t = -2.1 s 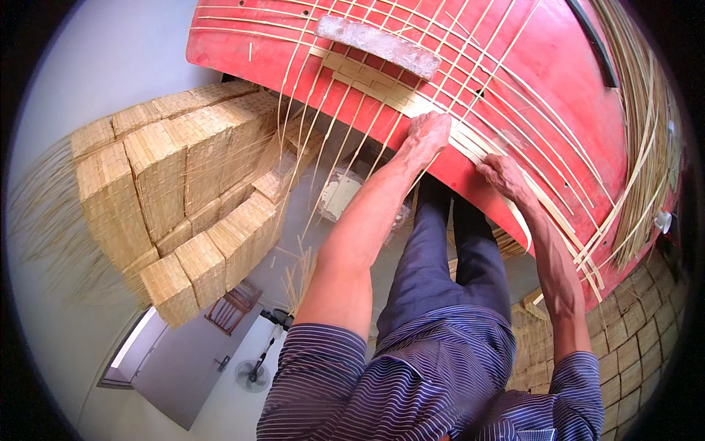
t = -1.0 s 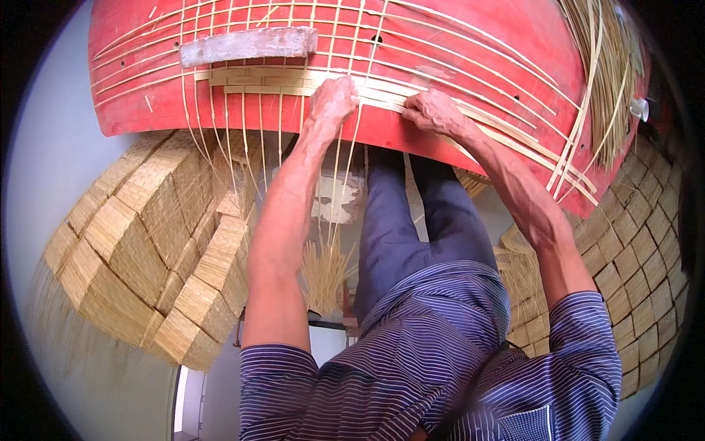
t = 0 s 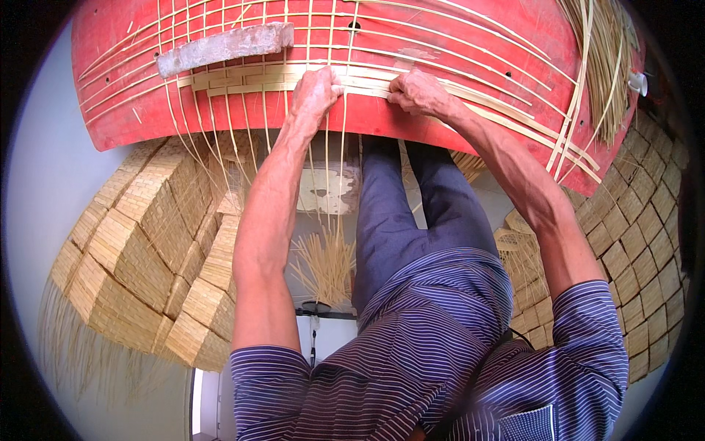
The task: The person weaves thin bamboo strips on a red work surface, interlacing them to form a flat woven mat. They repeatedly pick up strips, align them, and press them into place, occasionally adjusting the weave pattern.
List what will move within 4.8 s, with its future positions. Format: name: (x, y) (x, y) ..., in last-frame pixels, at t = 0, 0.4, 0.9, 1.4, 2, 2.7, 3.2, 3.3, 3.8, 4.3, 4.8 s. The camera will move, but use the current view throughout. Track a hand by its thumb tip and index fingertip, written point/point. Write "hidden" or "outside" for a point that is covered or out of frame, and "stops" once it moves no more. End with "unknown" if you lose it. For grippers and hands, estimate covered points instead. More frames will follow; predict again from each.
flat pale bamboo strip: (383, 95) (383, 95) (375, 95) (374, 102) (402, 109) (445, 111) (442, 113) (442, 113) (436, 116) (481, 152) (508, 129)
left hand: (341, 87)/(330, 86) (342, 88)/(331, 88) (344, 86)/(334, 87) (344, 87)/(335, 87) (343, 87)/(331, 88) (422, 105)/(414, 102) (422, 103)/(411, 100) (423, 104)/(412, 101) (419, 101)/(411, 98) (413, 101)/(404, 101) (410, 98)/(403, 100)
right hand: (392, 97)/(398, 98) (389, 97)/(396, 102) (377, 98)/(382, 106) (356, 100)/(355, 108) (472, 141)/(477, 156) (464, 121)/(470, 129) (448, 117)/(448, 125) (441, 116)/(440, 124) (420, 107)/(425, 124) (526, 208)/(522, 212) (546, 154)/(548, 155)

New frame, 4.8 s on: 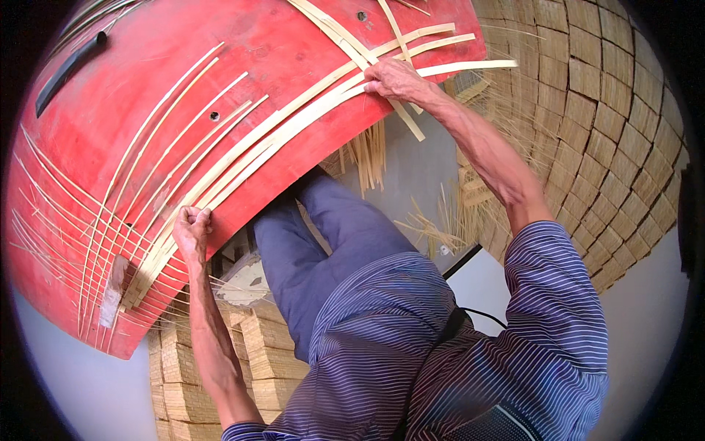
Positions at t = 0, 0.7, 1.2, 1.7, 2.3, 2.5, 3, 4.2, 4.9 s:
flat pale bamboo strip: (295, 127) (296, 131) (298, 128) (297, 131) (307, 128) (311, 127) (315, 124) (294, 161) (284, 161)
flat pale bamboo strip: (391, 20) (391, 20) (391, 20) (391, 20) (391, 20) (391, 20) (391, 20) outside outside
right hand: (370, 88)/(377, 84) (373, 84)/(381, 82) (374, 81)/(378, 83) (373, 82)/(377, 83) (430, 62)/(435, 59) (428, 59)/(435, 58) (429, 59)/(432, 58) (424, 40)/(434, 34) outside

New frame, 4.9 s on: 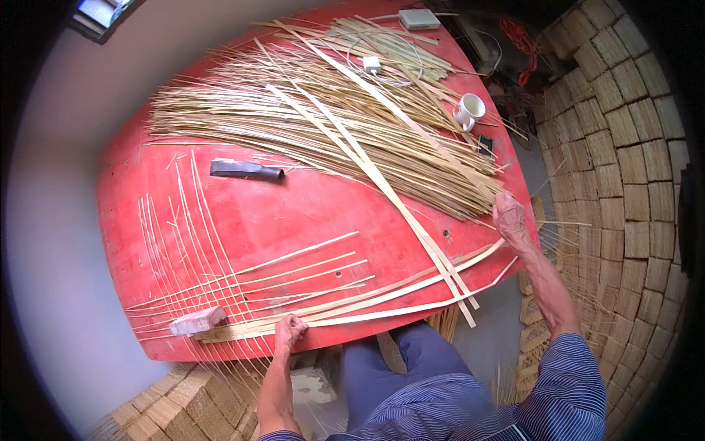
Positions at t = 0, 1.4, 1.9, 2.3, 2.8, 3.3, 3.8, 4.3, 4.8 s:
flat pale bamboo strip: (405, 118) (462, 139) stops
pair of wide bamboo strips: (374, 176) (400, 168) (435, 132) (444, 146) (456, 162) (451, 168) (451, 199) (450, 188) (448, 182)
right hand: (497, 207)/(499, 204) (424, 196)/(426, 192) (436, 145)/(445, 143) (461, 164)/(466, 166) (469, 178)/(474, 180) (468, 183)/(471, 182) (487, 263)/(488, 265) (487, 258)/(488, 261) (493, 251)/(494, 253)

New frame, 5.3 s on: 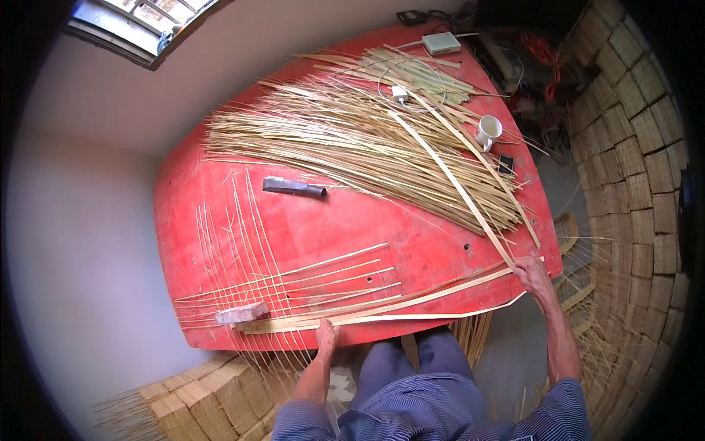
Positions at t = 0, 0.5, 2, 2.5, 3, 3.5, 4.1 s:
flat pale bamboo strip: (483, 157) (483, 157) (483, 157) (483, 157) (483, 157) (462, 142) (414, 145)
pair of wide bamboo strips: (476, 212) (483, 261) (470, 380) hidden hidden hidden hidden
left hand: (338, 327)/(329, 323) (359, 321)/(355, 323) (424, 313)/(430, 311) (436, 364)/(436, 356) (357, 360)/(359, 355) (380, 360)/(382, 357) (409, 298)/(412, 292)
right hand: (516, 269)/(519, 270) (511, 329)/(511, 330) (480, 414)/(481, 412) (521, 395)/(522, 393) (520, 266)/(521, 265) (502, 181)/(502, 180) (498, 210)/(499, 214)

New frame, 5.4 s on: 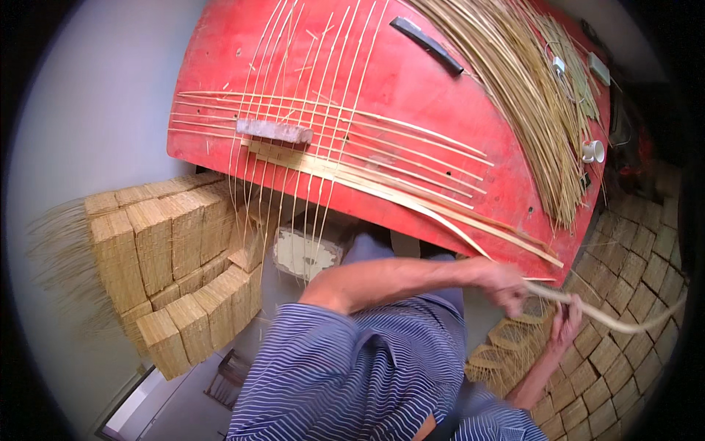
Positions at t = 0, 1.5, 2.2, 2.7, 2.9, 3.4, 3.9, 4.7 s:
flat pale bamboo strip: (589, 310) (392, 228) (373, 223) (359, 216) (357, 216) (350, 195) (348, 193) (347, 185)
left hand: (521, 311)/(517, 296) (327, 215)/(324, 210) (302, 206)/(301, 203) (283, 196)/(276, 194) (285, 197)/(283, 195) (271, 177)/(270, 176) (270, 172)/(267, 170) (271, 166)/(267, 161)
right hand: (574, 300)/(573, 294) (385, 228)/(387, 232) (357, 219)/(360, 223) (366, 221)/(370, 222) (363, 220)/(366, 222) (350, 197)/(358, 199) (322, 184)/(325, 177) (327, 177)/(328, 172)

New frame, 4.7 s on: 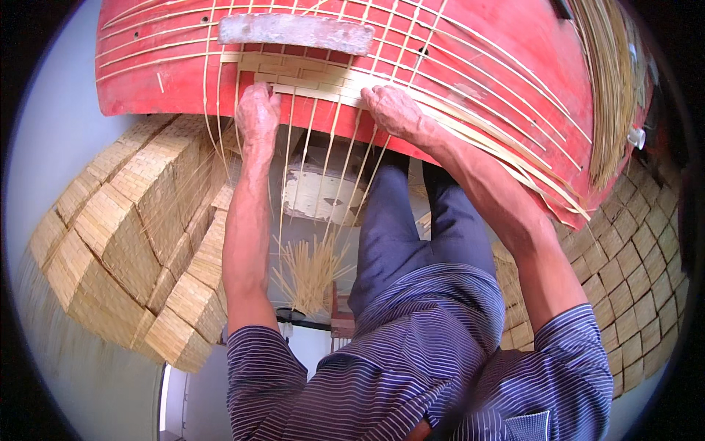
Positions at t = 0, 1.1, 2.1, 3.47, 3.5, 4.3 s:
flat pale bamboo strip: (413, 123) (451, 144) (450, 148) (462, 151) (463, 151) (493, 179)
left hand: (277, 94)/(267, 88) (386, 113)/(378, 114) (386, 114)/(376, 112) (450, 140)/(444, 135) (451, 141)/(444, 135) (456, 144)/(443, 140)
right hand: (375, 106)/(377, 100) (436, 136)/(440, 140) (472, 159)/(474, 164) (464, 153)/(459, 156) (464, 154)/(459, 156) (512, 199)/(509, 203)

